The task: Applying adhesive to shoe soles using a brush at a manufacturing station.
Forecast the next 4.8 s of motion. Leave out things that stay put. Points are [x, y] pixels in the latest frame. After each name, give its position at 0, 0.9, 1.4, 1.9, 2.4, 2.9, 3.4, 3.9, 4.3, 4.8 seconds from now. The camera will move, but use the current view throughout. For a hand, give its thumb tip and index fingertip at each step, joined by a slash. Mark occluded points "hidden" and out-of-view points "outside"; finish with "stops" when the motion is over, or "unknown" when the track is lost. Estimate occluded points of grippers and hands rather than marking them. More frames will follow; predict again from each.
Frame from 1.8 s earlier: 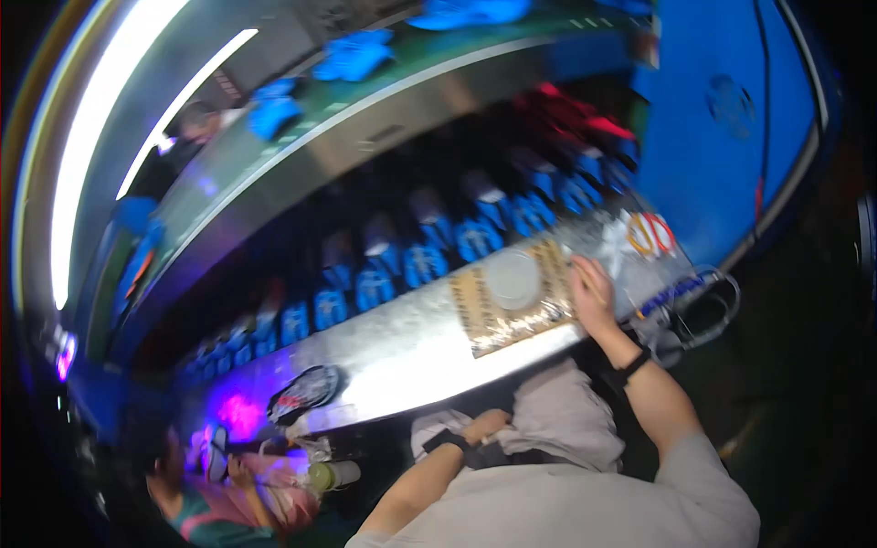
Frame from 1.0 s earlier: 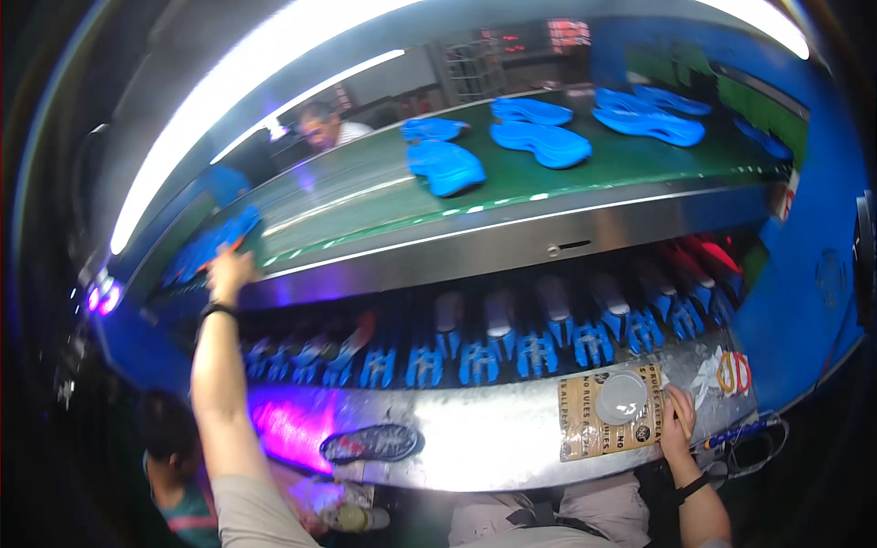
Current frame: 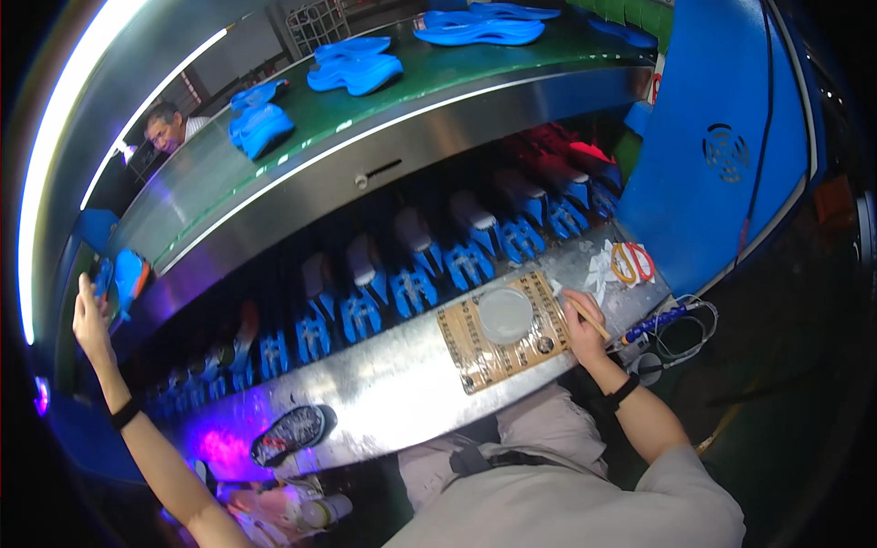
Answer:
wooden-handled glue brush: [582, 312] [546, 296] [472, 372] [467, 387] [471, 395] [474, 402] [475, 419] [467, 419] [469, 442] [465, 441]
blue and orange shoe sole: [101, 281] [383, 410] [394, 399] [400, 401] [389, 398] [385, 397] [376, 401] [368, 402] [354, 403] [347, 404]
left hand: [98, 280]/[105, 292] [362, 436]/[397, 402] [412, 461]/[394, 404] [413, 466]/[400, 406] [402, 465]/[396, 406] [398, 462]/[390, 402] [389, 468]/[386, 408] [380, 473]/[381, 411] [373, 476]/[376, 412] [374, 474]/[366, 409]
right hand: [570, 304]/[567, 294] [519, 309]/[518, 304] [445, 386]/[437, 376] [442, 392]/[432, 381] [446, 403]/[441, 395] [446, 415]/[439, 406] [446, 430]/[441, 424] [440, 430]/[433, 421] [441, 454]/[434, 446] [437, 452]/[430, 444]

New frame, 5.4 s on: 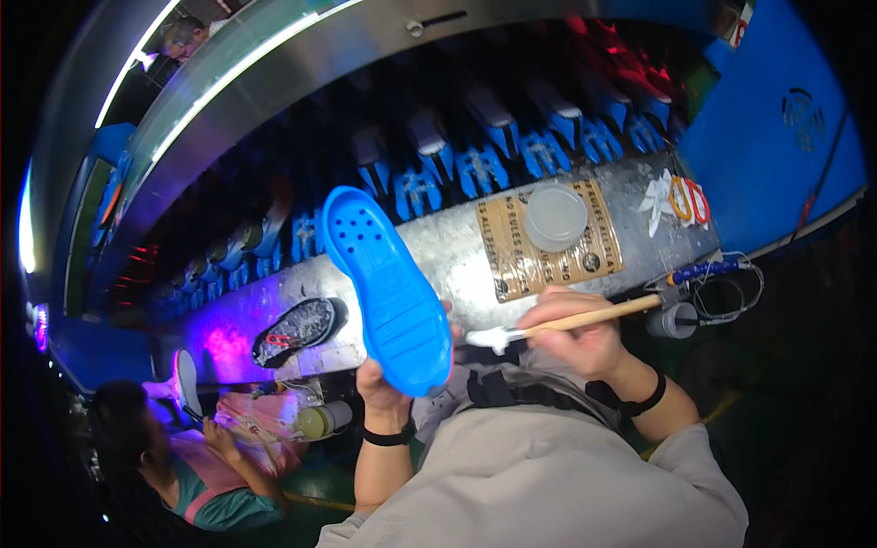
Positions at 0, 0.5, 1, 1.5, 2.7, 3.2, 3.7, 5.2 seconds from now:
wooden-handled glue brush: [569, 322] [634, 246] [624, 232] [623, 235] [618, 242] [615, 237] [614, 210] [496, 301]
blue and orange shoe sole: [388, 292] [378, 291] [306, 216] [314, 196] [253, 6] stops
blue and orange shoe sole: hidden hidden hidden hidden [115, 204] [138, 166] [207, 179] [420, 299]
left hand: [373, 364]/[414, 294] [319, 345]/[393, 300] [237, 293]/[297, 223] [223, 274]/[306, 200] [115, 226]/[116, 231] [114, 172]/[115, 184] [205, 200]/[217, 182] [418, 380]/[410, 311]
right hand: [540, 332]/[529, 320] [617, 222]/[616, 206] [611, 223]/[609, 208] [609, 224]/[606, 209] [606, 231]/[604, 216] [603, 228]/[601, 216] [591, 210]/[587, 208] [466, 310]/[461, 301]

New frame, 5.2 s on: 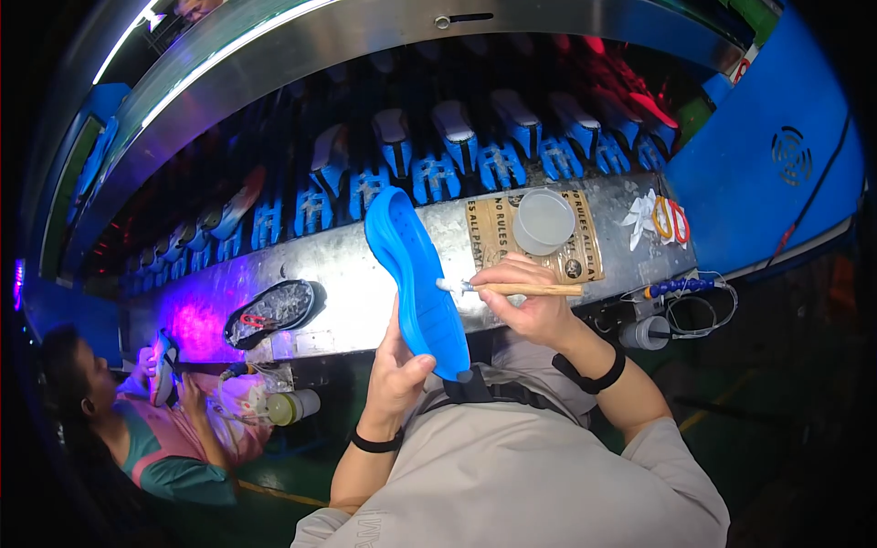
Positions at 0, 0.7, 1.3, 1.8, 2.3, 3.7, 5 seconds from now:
wooden-handled glue brush: [513, 288] [521, 302] [516, 322] [570, 306] [613, 247] hidden [600, 214]
blue and orange shoe sole: [418, 284] [385, 271] [375, 271] [364, 286] [371, 287] outside outside
blue and orange shoe sole: hidden hidden hidden hidden [79, 153] [105, 154] [430, 325]
left hand: [435, 359]/[419, 292] [411, 357]/[393, 283] [409, 360]/[379, 281] [328, 347]/[384, 286] [298, 347]/[377, 300] [111, 188]/[108, 189] [406, 324]/[438, 296]
right hand: [483, 294]/[479, 285] [486, 314]/[480, 306] [479, 336]/[474, 328] [522, 308]/[510, 292] [605, 225]/[605, 210] [595, 226]/[599, 218] [582, 213]/[578, 211]

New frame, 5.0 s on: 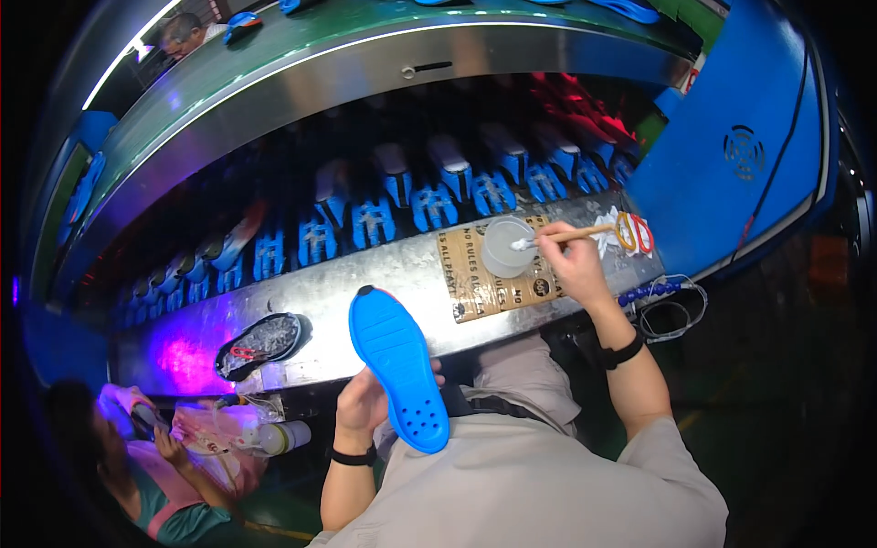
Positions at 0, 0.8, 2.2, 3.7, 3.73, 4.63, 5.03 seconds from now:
wooden-handled glue brush: [566, 236] [482, 296] [497, 342] [562, 232] [562, 230] [559, 214] [557, 210]
blue and orange shoe sole: [397, 370] [410, 354] [396, 346] [274, 22] stops
left hand: [372, 371]/[405, 338] [400, 384]/[409, 338] [387, 381]/[393, 331] [485, 383]/[488, 376] [483, 382]/[485, 375] [446, 390]/[443, 390] [446, 391]/[444, 390]
right hand: [546, 237]/[542, 236] [457, 305]/[450, 294] [469, 357]/[462, 353] [560, 239]/[561, 224] [560, 239]/[561, 224] [555, 221]/[555, 205] [553, 223]/[554, 208]

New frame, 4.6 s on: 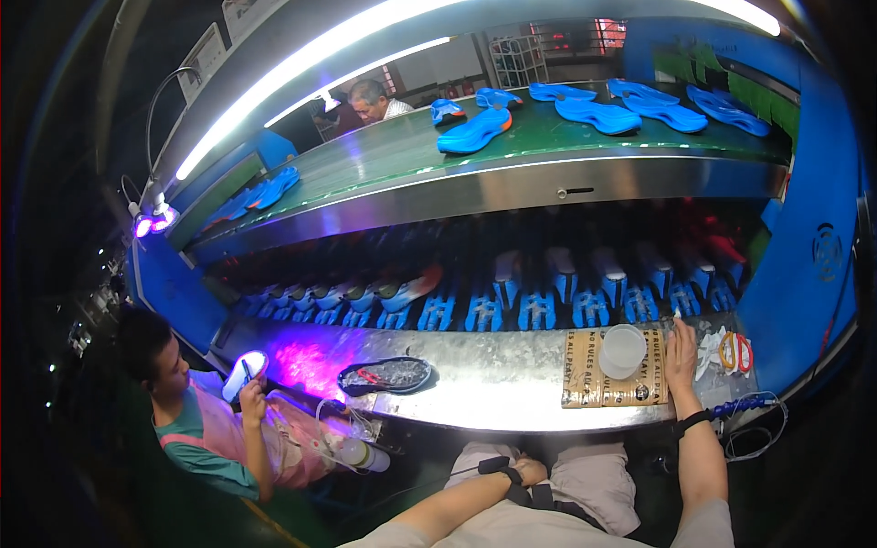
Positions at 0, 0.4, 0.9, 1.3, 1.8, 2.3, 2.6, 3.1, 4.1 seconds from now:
left hand: [534, 480]/[531, 479] [534, 480]/[532, 479] [533, 482]/[533, 480] [534, 477]/[534, 477] [534, 479]/[535, 479] [528, 483]/[534, 481] [528, 480]/[537, 477] [535, 481]/[533, 480] [558, 458]/[551, 458]

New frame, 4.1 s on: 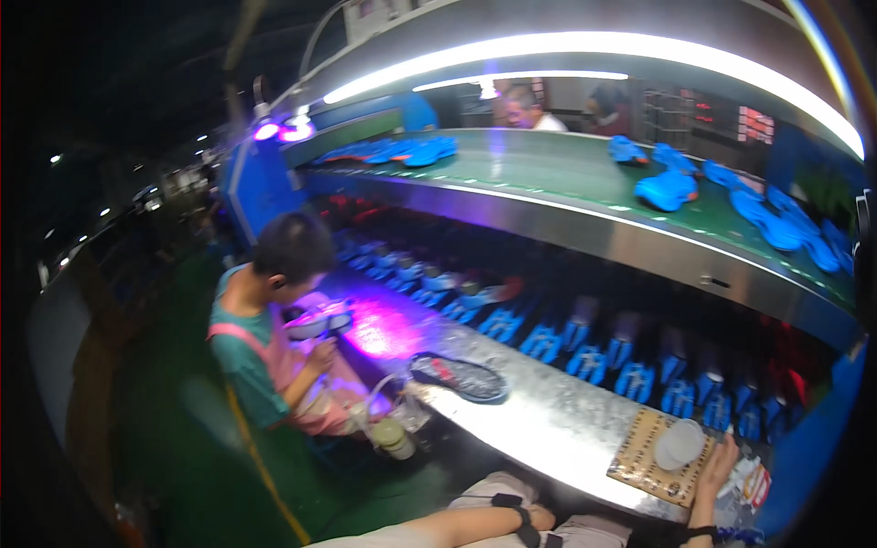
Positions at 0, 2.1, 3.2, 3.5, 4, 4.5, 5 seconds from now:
wooden-handled glue brush: [728, 438] [729, 452] [655, 457] [639, 463] [643, 456] [633, 479] [653, 475]
blue and orange shoe sole: [426, 152] [525, 299] [571, 455] [571, 451] [570, 455] [570, 441] [555, 420]
left hand: [560, 517]/[554, 515] [450, 244]/[460, 235] [547, 470]/[570, 455] [546, 467]/[569, 454] [543, 469]/[567, 458] [545, 460]/[567, 445] [532, 420]/[560, 433]
right hand: [721, 449]/[729, 438] [726, 441]/[730, 433] [635, 450]/[634, 443] [619, 456]/[618, 449] [625, 449]/[627, 441] [605, 474]/[605, 471] [633, 474]/[628, 467]

